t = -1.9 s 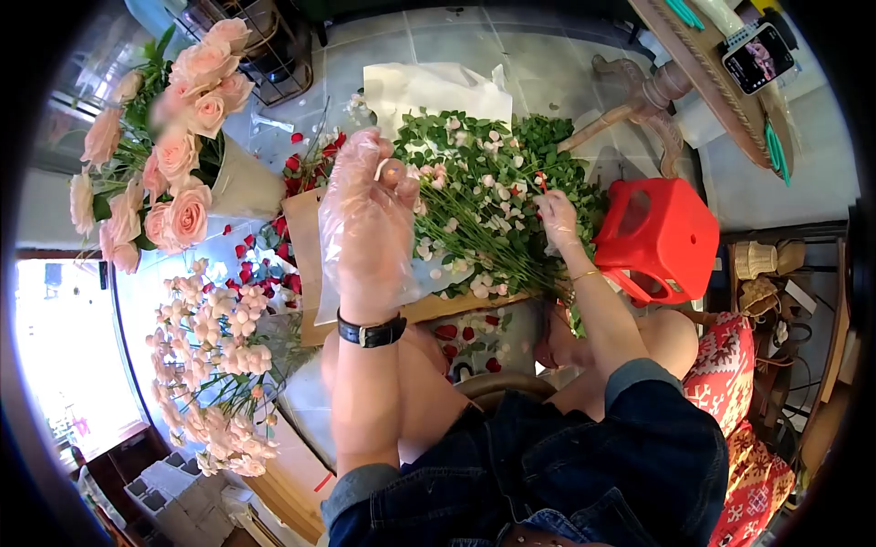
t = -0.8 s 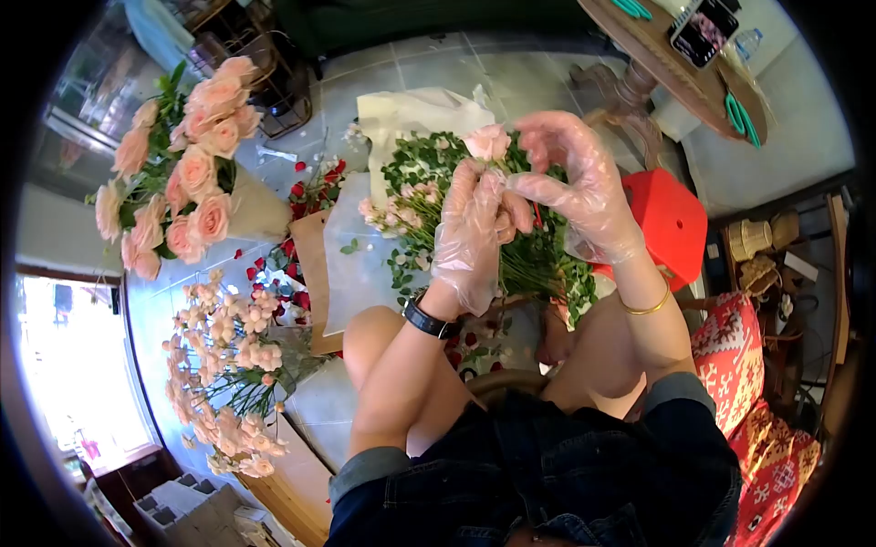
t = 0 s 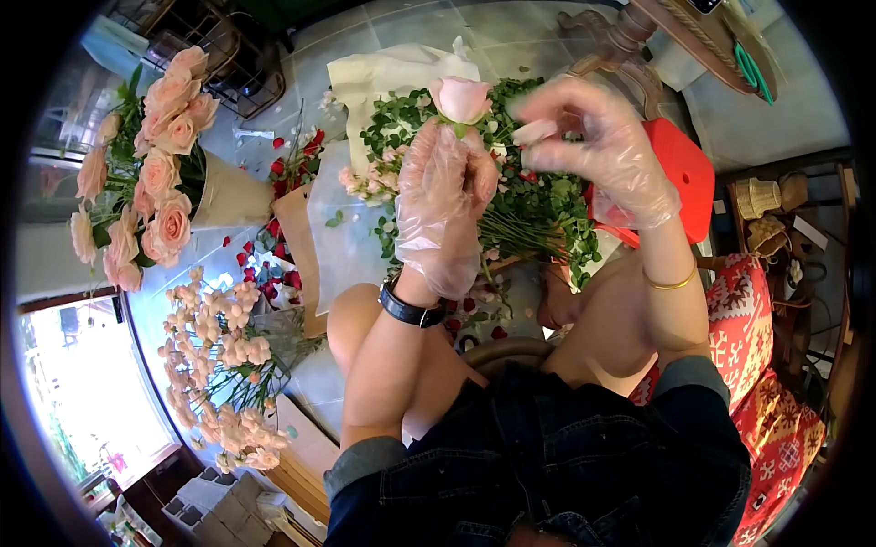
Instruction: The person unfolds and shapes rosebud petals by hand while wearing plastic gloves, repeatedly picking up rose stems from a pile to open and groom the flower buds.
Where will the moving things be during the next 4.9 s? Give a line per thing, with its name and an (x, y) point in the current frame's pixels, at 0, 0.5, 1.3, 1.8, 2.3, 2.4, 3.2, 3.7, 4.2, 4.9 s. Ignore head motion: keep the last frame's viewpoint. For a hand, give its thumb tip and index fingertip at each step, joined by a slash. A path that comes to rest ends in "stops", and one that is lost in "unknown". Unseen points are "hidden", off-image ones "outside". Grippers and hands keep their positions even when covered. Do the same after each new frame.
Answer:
pale pink rose with long stem: (461, 100) (484, 113) (462, 106) (479, 113) (487, 114) (494, 113) (488, 98) (505, 104) (486, 98) (483, 99)
left hand: (459, 130)/(474, 136) (477, 140)/(494, 139) (453, 138)/(473, 153) (474, 145)/(485, 153) (467, 152)/(462, 139) (471, 150)/(465, 131) (478, 128)/(492, 124) (488, 127)/(505, 140) (474, 126)/(495, 142) (474, 130)/(495, 137)
right hand: (534, 152)/(535, 117) (505, 157)/(512, 122) (535, 128)/(542, 102) (504, 154)/(520, 132) (520, 158)/(536, 134) (528, 157)/(538, 123) (538, 154)/(557, 105) (523, 149)/(534, 130) (535, 130)/(548, 114) (570, 121)/(574, 107)

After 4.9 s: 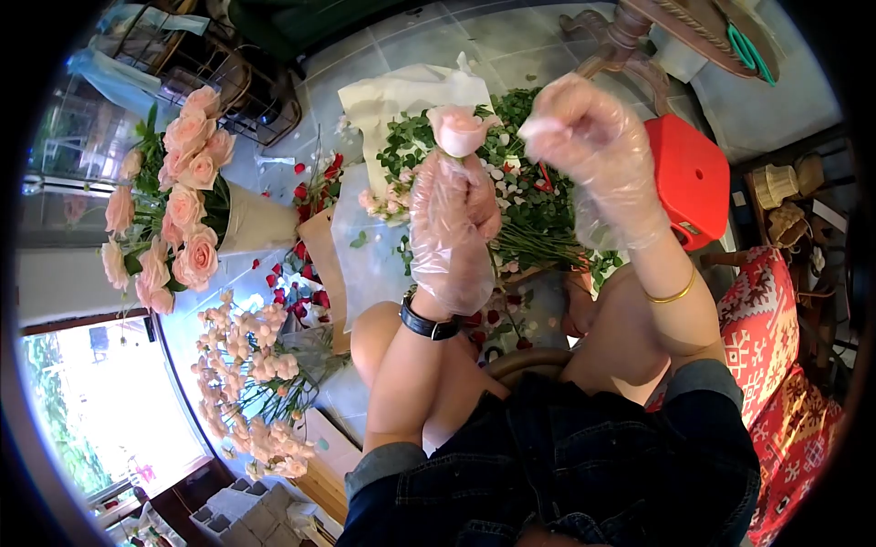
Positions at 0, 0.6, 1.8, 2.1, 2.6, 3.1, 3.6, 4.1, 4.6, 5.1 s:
pale pink rose with long stem: (458, 131) (487, 137) (486, 137) (445, 152) (486, 189) (509, 200) (518, 227) (511, 243) (499, 198) (514, 232)
left hand: (452, 162)/(475, 166) (477, 163)/(499, 158) (481, 168)/(488, 186) (451, 178)/(466, 154) (481, 200)/(484, 174) (495, 199)/(487, 183) (496, 205)/(492, 204) (491, 220)/(493, 215) (462, 198)/(464, 184) (485, 221)/(481, 198)
right hand: (535, 145)/(540, 129) (507, 182)/(518, 150) (511, 172)/(520, 153) (523, 203)/(531, 181) (523, 191)/(518, 128) (539, 179)/(534, 122) (530, 195)/(525, 185) (532, 179)/(508, 200) (523, 190)/(520, 154) (520, 214)/(520, 206)

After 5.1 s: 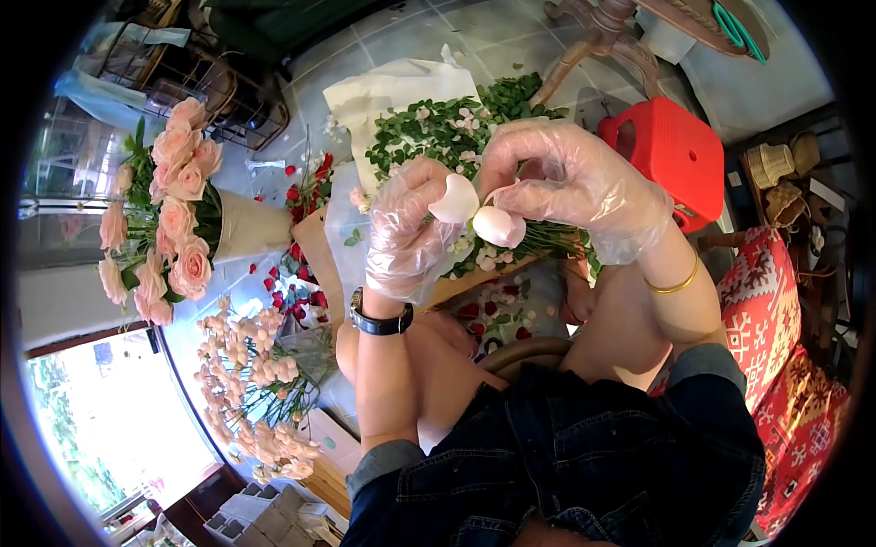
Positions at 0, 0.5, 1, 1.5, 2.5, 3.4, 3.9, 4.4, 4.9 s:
pale pink rose with long stem: (495, 226) (496, 223) (480, 198) (484, 216) (475, 224) (471, 186) (481, 190) (485, 202) (475, 187)
left hand: (467, 215)/(460, 193) (471, 221)/(457, 199) (454, 212)/(445, 188) (467, 216)/(457, 191) (480, 219)/(462, 200) (465, 192)/(447, 183) (460, 196)/(456, 185) (477, 221)/(462, 187) (465, 194)/(456, 182)
right hand: (499, 207)/(499, 198) (503, 141)/(479, 176) (500, 170)/(491, 138) (504, 187)/(494, 207) (508, 192)/(490, 193) (512, 222)/(496, 144) (501, 165)/(491, 136) (506, 182)/(496, 178) (514, 114)/(494, 114)

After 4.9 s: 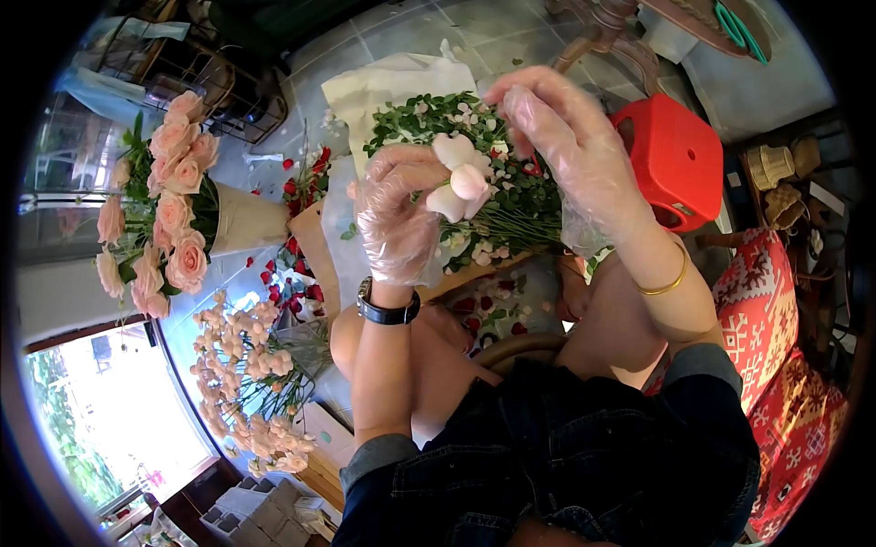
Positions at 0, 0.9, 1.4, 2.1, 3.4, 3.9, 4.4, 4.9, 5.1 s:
pale pink rose with long stem: (467, 182) (468, 176) (457, 178) (421, 168) (388, 173) (234, 348) (172, 457) hidden hidden
left hand: (457, 188)/(448, 176) (448, 180)/(442, 175) (445, 186)/(442, 172) (410, 206)/(404, 161) (305, 213)/(344, 175) (271, 182)/(289, 187) (252, 197)/(267, 203) (243, 210)/(252, 210) (234, 218)/(249, 210)
right hand: (506, 109)/(486, 108) (485, 171)/(474, 160) (490, 154)/(469, 163) (463, 211)/(446, 172) (425, 181)/(415, 166) unknown

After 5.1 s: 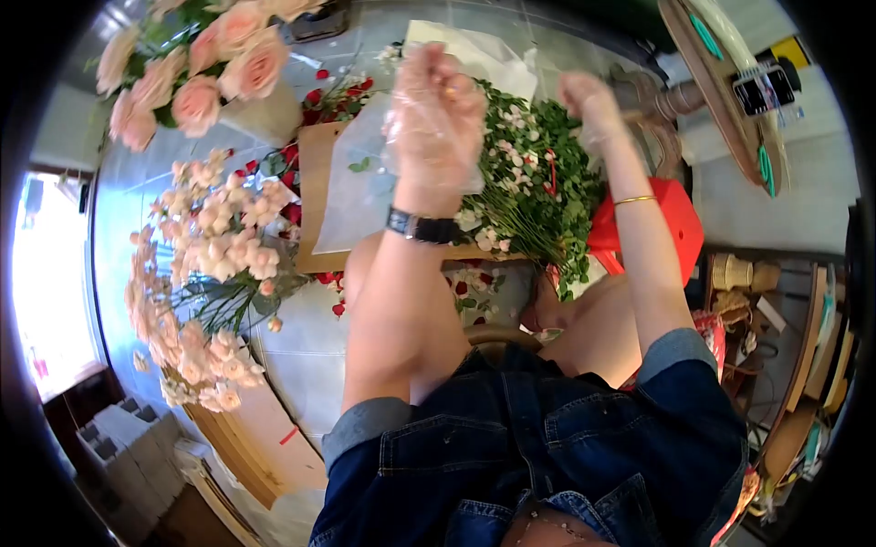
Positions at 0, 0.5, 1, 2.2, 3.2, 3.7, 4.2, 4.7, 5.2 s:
small pink rosebud with long stem: hidden hidden (506, 34) (640, 122) (651, 121) (654, 96) (660, 126) (647, 125) (644, 128)
left hand: (418, 50)/(438, 55) (414, 42)/(435, 43) (435, 45)/(437, 43) (633, 146)/(636, 161) (639, 134)/(637, 151) (650, 113)/(647, 139) (654, 142)/(651, 160) (640, 146)/(637, 159) (632, 151)/(625, 156)
right hand: (567, 89)/(560, 98) (521, 230)/(526, 229) (551, 175)/(553, 179) (648, 150)/(660, 131) (654, 160)/(668, 135) (679, 146)/(695, 114) (665, 151)/(673, 143) (663, 160)/(687, 124) (654, 155)/(664, 146)

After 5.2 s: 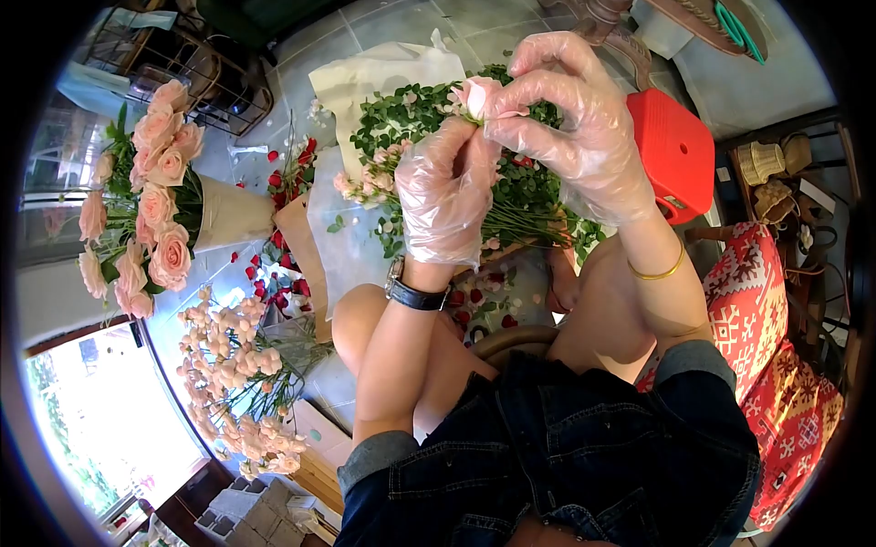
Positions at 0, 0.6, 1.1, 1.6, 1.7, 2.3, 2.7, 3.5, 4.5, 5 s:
small pink rosebud with long stem: (478, 98) (438, 91) (480, 111) (488, 112) (464, 110) (490, 127) (502, 113) (477, 110) (503, 125) (487, 132)
left hand: (487, 135)/(486, 143) (436, 127)/(457, 118) (481, 159)/(476, 107) (478, 142)/(483, 108) (459, 134)/(476, 108) (496, 140)/(490, 118) (507, 133)/(511, 131) (475, 141)/(477, 147) (494, 149)/(507, 167) (491, 152)/(503, 156)
right hand: (501, 132)/(509, 109) (540, 81)/(538, 80) (505, 143)/(525, 102) (500, 152)/(508, 120) (523, 135)/(529, 109) (518, 152)/(531, 119) (530, 150)/(537, 125) (503, 138)/(501, 100) (535, 133)/(537, 109) (523, 178)/(527, 153)

